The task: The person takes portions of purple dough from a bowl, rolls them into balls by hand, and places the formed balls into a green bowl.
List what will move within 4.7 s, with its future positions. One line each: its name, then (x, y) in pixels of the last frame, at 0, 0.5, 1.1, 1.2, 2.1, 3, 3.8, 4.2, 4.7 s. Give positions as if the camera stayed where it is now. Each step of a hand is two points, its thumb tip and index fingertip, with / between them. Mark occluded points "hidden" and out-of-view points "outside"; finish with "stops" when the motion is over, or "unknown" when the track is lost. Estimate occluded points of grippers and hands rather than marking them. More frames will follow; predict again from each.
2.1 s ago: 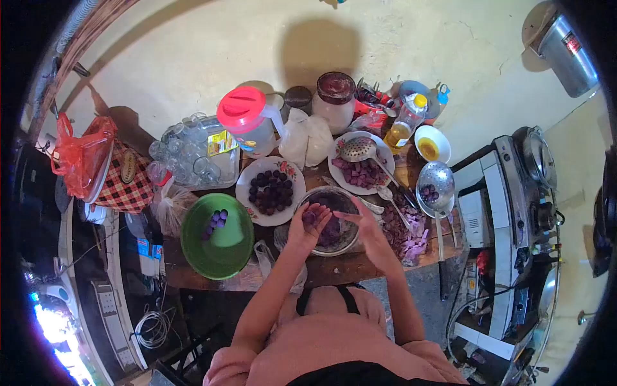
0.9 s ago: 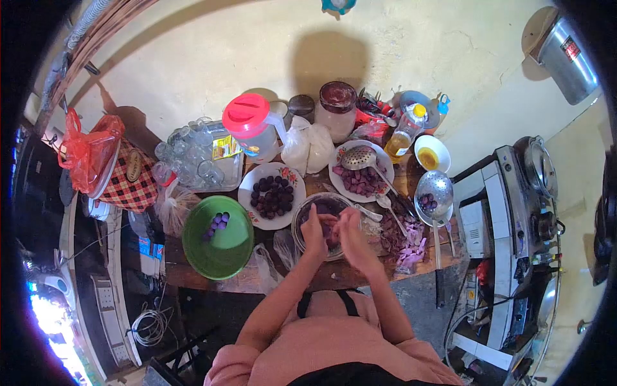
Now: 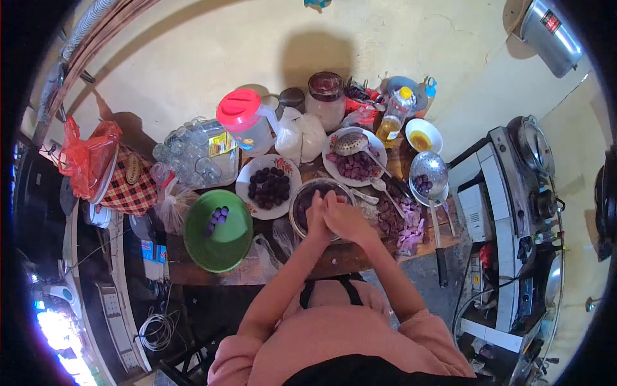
small purple dough ball: (302, 215) (290, 217) (279, 226) (277, 225) (279, 224) (297, 223) hidden hidden hidden
left hand: (313, 193)/(335, 198) (284, 192)/(286, 207) (276, 198)/(287, 200) (272, 198)/(276, 211) (271, 197)/(289, 198) (294, 200)/(292, 215) (298, 194)/(321, 184) (298, 200)/(325, 186) (295, 202)/(325, 188)
right hand: (320, 203)/(333, 202) (372, 194)/(363, 205) (321, 217)/(331, 202) (317, 226)/(329, 205) (314, 215)/(325, 206) (345, 186)/(348, 166) (317, 197)/(318, 174) (295, 217)/(300, 184) (293, 214)/(300, 181)

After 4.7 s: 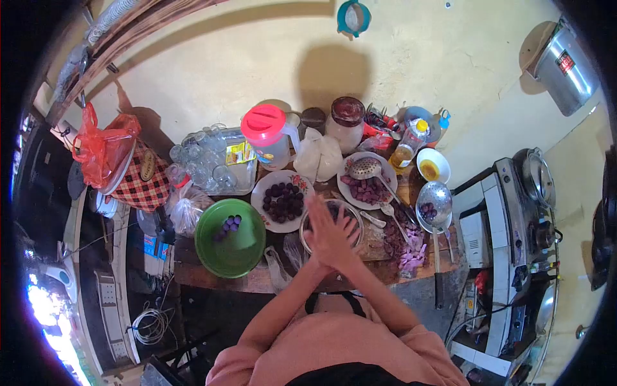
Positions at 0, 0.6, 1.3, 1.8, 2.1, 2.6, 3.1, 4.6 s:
right hand: (309, 232)/(319, 202) (301, 243)/(303, 210) (315, 242)/(320, 209) (304, 259)/(305, 223) (308, 253)/(308, 219) (320, 232)/(324, 200) (313, 232)/(324, 197) (322, 220)/(326, 189)

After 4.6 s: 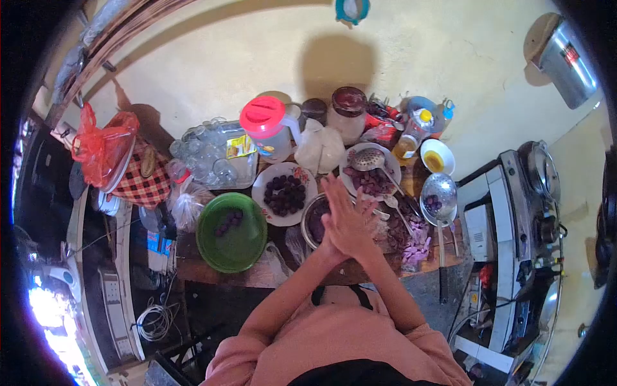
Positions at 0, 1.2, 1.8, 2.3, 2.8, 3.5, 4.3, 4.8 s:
small purple dough ball: hidden hidden hidden hidden hidden (352, 241) (352, 233) (352, 228)
left hand: (327, 198)/(354, 184) (339, 193)/(374, 185) (334, 202)/(375, 188) (325, 200)/(364, 191) (315, 194)/(353, 186) (342, 202)/(374, 201) (341, 199)/(371, 196) (344, 206)/(366, 202)
right hand: (322, 214)/(327, 181) (324, 226)/(330, 183) (314, 237)/(314, 195) (319, 222)/(327, 188) (322, 243)/(323, 204) (408, 221)/(378, 179) (338, 211)/(345, 171) (424, 193)/(408, 168)

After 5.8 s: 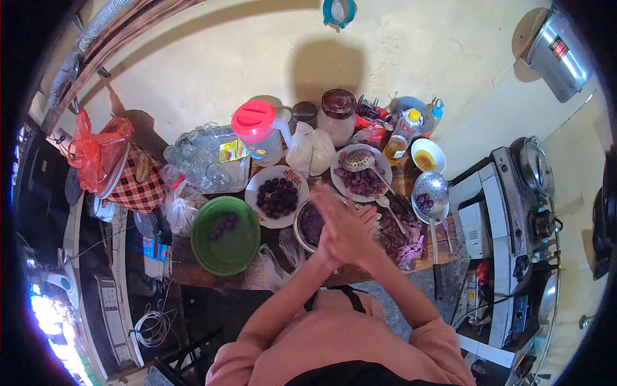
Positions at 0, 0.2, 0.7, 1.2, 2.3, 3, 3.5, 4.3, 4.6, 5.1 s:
small purple dough ball: (343, 232) (343, 233) (301, 234) (235, 232) (237, 225) stops
left hand: (333, 209)/(363, 201) (339, 207)/(359, 205) (301, 216)/(303, 224) (231, 226)/(242, 229) (195, 258)/(195, 251) (195, 256)/(196, 251) (276, 237)/(277, 235) (311, 243)/(302, 236) stops
right hand: (324, 224)/(326, 188) (345, 231)/(339, 192) (426, 212)/(401, 191) (399, 204)/(374, 191) (319, 234)/(332, 225) (314, 221)/(335, 215) (319, 217)/(335, 206) (318, 219)/(334, 210) stops

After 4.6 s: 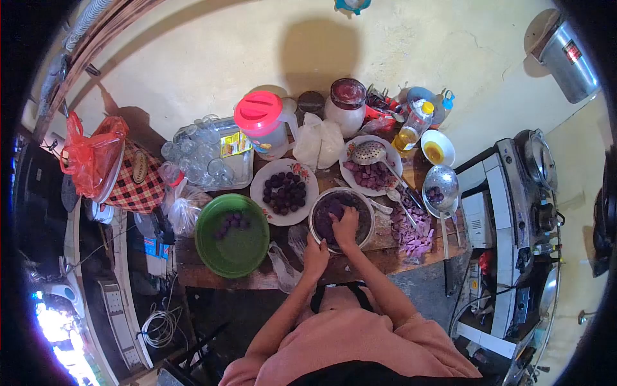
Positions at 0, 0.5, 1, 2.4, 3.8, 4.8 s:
small purple dough portion: hidden hidden (337, 207) hidden (311, 232) (338, 232)
large purple dough lump: (330, 218) (330, 217) (328, 222) hidden (363, 248) (363, 248)
left hand: (323, 241)/(313, 232) (327, 243)/(316, 232) (327, 243)/(317, 234) (334, 202)/(351, 199) (301, 206)/(322, 205) (336, 207)/(352, 207)
right hand: (330, 215)/(343, 206) (332, 215)/(345, 207) (335, 212)/(342, 207) (340, 225)/(337, 214) (338, 215)/(347, 207) (350, 227)/(352, 197)

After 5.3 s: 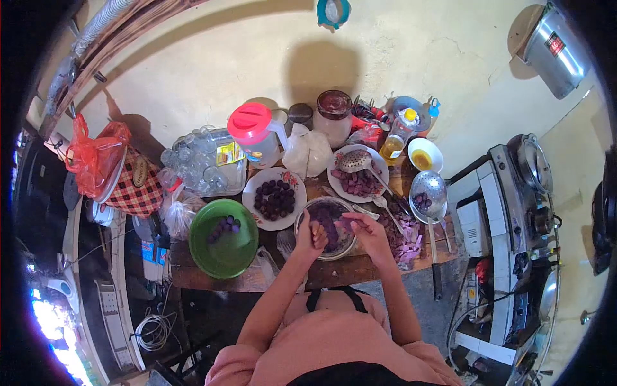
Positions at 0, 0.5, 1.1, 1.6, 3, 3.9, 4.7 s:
small purple dough portion: (314, 234) (327, 234) (321, 231) (316, 230) (311, 227) (312, 228) (313, 221)
left hand: (304, 213)/(316, 222) (324, 207)/(342, 213) (326, 210)/(342, 214) (306, 206)/(319, 213) (306, 204)/(323, 207) (309, 204)/(325, 211) (303, 199)/(324, 199)
right hand: (351, 223)/(345, 214) (331, 226)/(336, 214) (335, 230)/(332, 214) (347, 215)/(359, 205) (339, 219)/(346, 204) (334, 228)/(329, 214) (339, 223)/(336, 211)

